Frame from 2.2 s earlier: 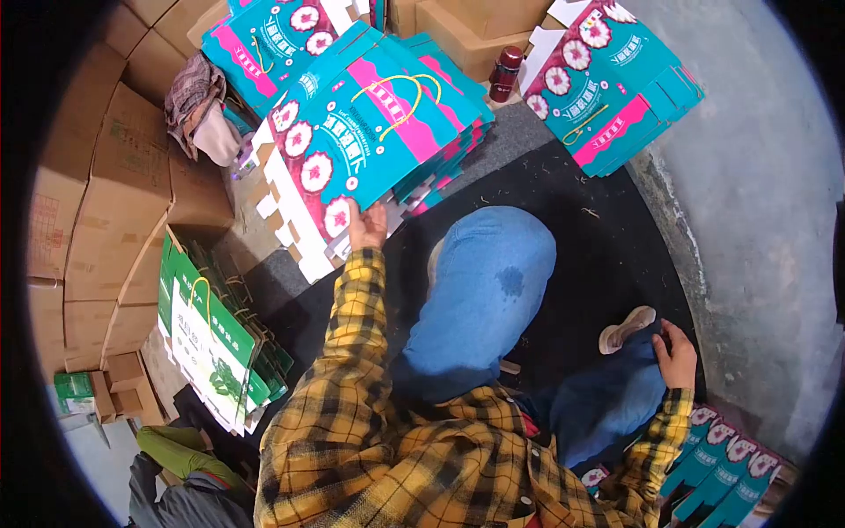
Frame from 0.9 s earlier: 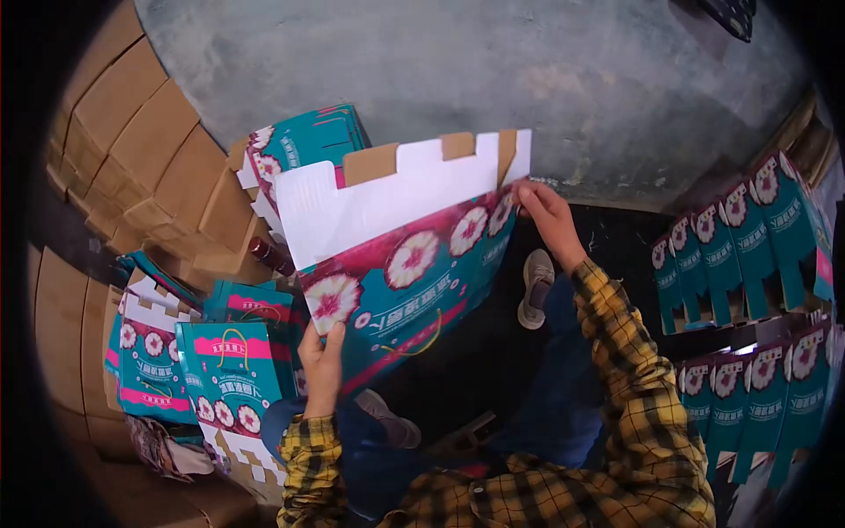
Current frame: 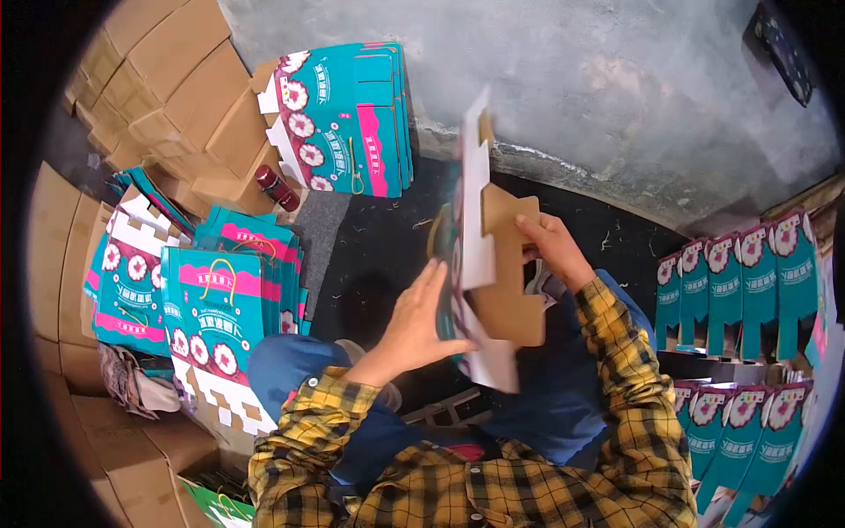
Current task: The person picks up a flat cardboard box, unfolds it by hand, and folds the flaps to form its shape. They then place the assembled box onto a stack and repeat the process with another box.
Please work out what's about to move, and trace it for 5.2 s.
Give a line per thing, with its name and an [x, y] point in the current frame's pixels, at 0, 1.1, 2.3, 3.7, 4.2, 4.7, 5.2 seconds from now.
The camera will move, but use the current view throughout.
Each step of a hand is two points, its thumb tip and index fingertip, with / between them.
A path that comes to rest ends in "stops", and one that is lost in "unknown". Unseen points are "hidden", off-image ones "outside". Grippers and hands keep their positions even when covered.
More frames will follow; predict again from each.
teal and pink cardboard gift box: [486, 257] [512, 253] [527, 256] [508, 249] [515, 255] [515, 256] [486, 287]
left hand: [468, 344]/[437, 261] [468, 324]/[479, 275] [483, 310]/[497, 276] [486, 293]/[466, 258] [506, 317]/[498, 277] [502, 316]/[500, 274] [385, 267]/[404, 280]
right hand: [513, 217]/[503, 223] [573, 188]/[574, 181] [556, 206]/[562, 196] [577, 212]/[584, 217] [552, 277]/[539, 236] [552, 271]/[546, 241] [579, 202]/[559, 232]

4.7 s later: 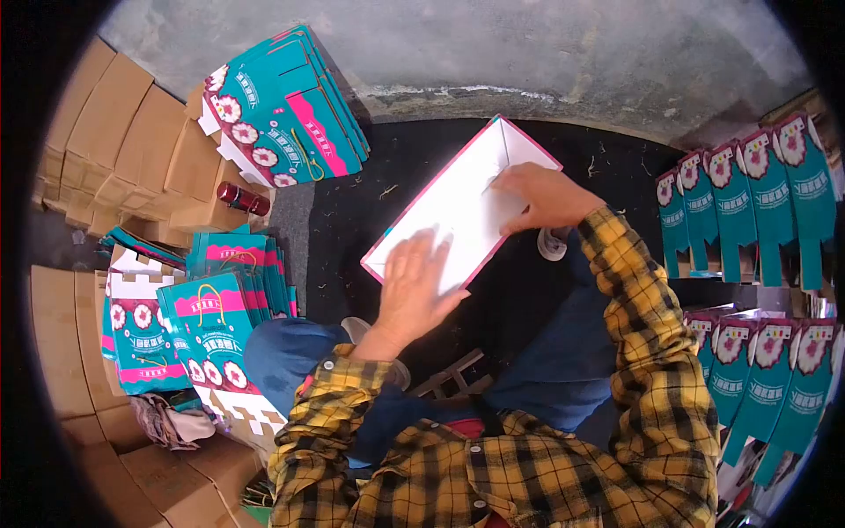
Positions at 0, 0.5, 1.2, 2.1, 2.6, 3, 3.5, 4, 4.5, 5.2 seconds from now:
teal and pink cardboard gift box: [459, 211] [451, 248] [414, 189] [454, 259] [459, 266] [458, 266] [455, 268] [456, 266] [460, 260] [482, 229]
left hand: [457, 283]/[442, 237] [338, 253]/[364, 259] [299, 259]/[333, 250] [385, 288]/[370, 275] [388, 295]/[370, 277] [367, 303]/[358, 299] [370, 293]/[358, 280] [400, 307]/[361, 286] [391, 295]/[377, 286] [428, 266]/[410, 255]
right hand: [510, 219]/[496, 185] [533, 131]/[521, 169] [533, 129]/[516, 143] [493, 203]/[510, 204] [503, 163]/[512, 193] [507, 232]/[519, 196] [502, 239]/[510, 196] [501, 236]/[510, 231] [521, 251]/[522, 220] [553, 208]/[556, 180]

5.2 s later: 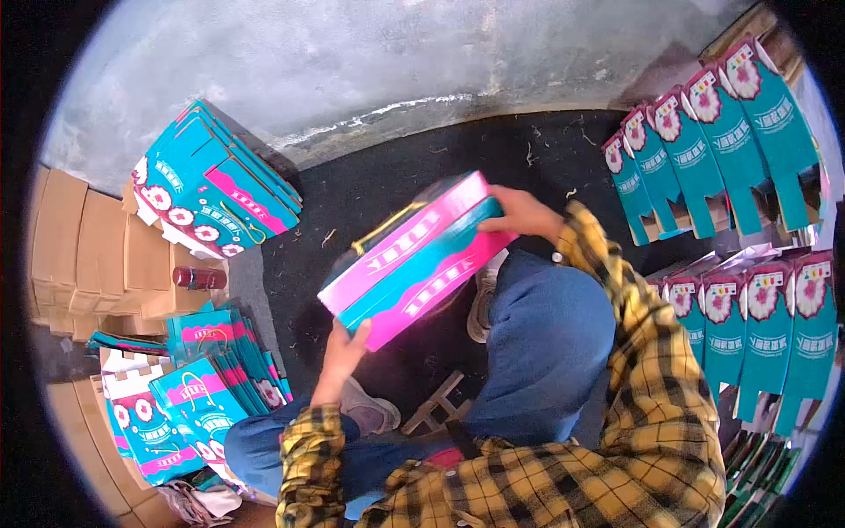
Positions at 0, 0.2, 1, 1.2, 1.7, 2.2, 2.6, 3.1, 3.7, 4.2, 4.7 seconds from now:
teal and pink cardboard gift box: [420, 260] [488, 200] [561, 223] [561, 227] [585, 201] [567, 171] stops
teal and pink cardboard gift box: [206, 425] [206, 425] [206, 425] [206, 425] [206, 425] [206, 425] [224, 432] [216, 440] [129, 369] [332, 310] [377, 321]
left hand: [369, 318]/[352, 307] [448, 275]/[425, 258] [494, 276]/[499, 274] [470, 297]/[471, 291] [297, 418]/[275, 391] [247, 455]/[254, 435] [260, 438]/[265, 429] [244, 458]/[248, 453] [190, 471]/[184, 457] [296, 371]/[295, 369] [389, 408]/[394, 404]
right hand: [480, 225]/[479, 192] [573, 211]/[581, 176] [576, 271]/[602, 255] [530, 279]/[554, 252] [550, 245]/[567, 213] [442, 312]/[428, 271] [438, 319]/[421, 283] [443, 311]/[430, 275] [454, 307]/[448, 265] [410, 178]/[409, 205] [498, 152]/[451, 167]

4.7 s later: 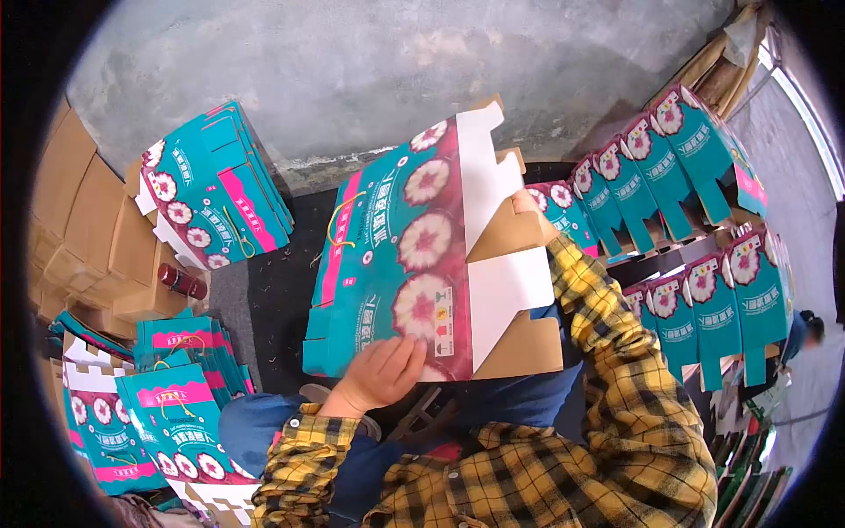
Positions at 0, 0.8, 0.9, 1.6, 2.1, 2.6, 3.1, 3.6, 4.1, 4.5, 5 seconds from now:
teal and pink cardboard gift box: [429, 251] [340, 250] [290, 285] [367, 318] [383, 285] [384, 265] [384, 270] [381, 260] [363, 264] [348, 281] [346, 283]
left hand: [411, 356]/[422, 343] [156, 313]/[156, 282] [139, 329]/[145, 293] [346, 319]/[341, 300] [325, 325]/[310, 287] [342, 355]/[355, 302] [376, 362]/[365, 316] [375, 340]/[361, 314] [396, 356]/[384, 321] [327, 357]/[328, 337] [341, 335]/[328, 306]
right hand: [496, 165]/[465, 173] [378, 248]/[392, 238] [357, 244]/[364, 231] [372, 257]/[359, 203] [427, 214]/[408, 187] [423, 180]/[407, 165] [415, 181]/[403, 172] [421, 189]/[412, 192] [419, 195]/[415, 199] [415, 219]/[413, 228] [413, 282]/[382, 241]

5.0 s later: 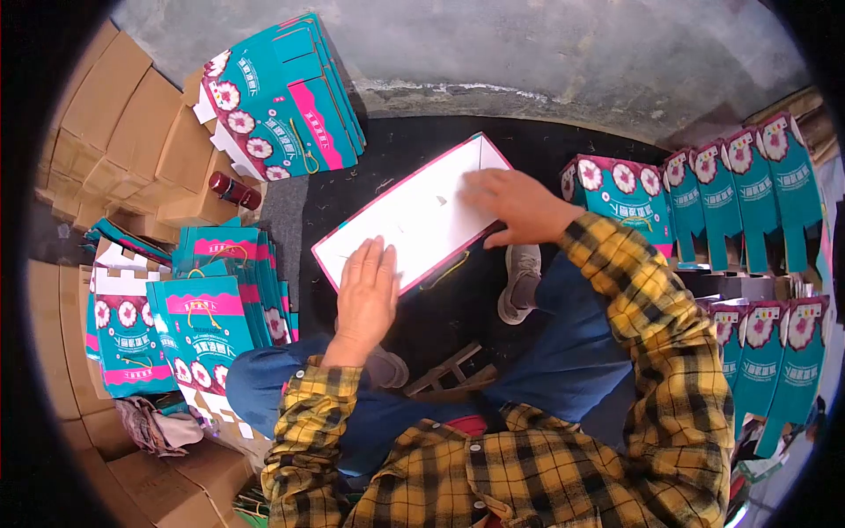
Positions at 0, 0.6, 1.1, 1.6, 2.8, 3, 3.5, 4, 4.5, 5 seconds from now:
teal and pink cardboard gift box: [416, 220] [415, 221] [432, 264] [400, 174] [435, 226] [435, 223] [432, 231] [427, 233] [434, 231] [436, 229]
left hand: [397, 275]/[389, 241] [412, 284]/[394, 249] [315, 260]/[345, 265] [300, 257]/[307, 233] [381, 256]/[364, 251] [372, 251]/[361, 245] [348, 259]/[344, 248] [371, 262]/[346, 237] [384, 277]/[359, 251] [350, 249]/[360, 255]
right hand: [490, 234]/[466, 182] [477, 232]/[467, 205] [519, 149]/[507, 182] [536, 117]/[505, 129] [485, 207]/[500, 205] [493, 146]/[497, 164] [488, 168]/[497, 157] [493, 207]/[470, 162] [509, 158]/[530, 175] [497, 214]/[500, 180]

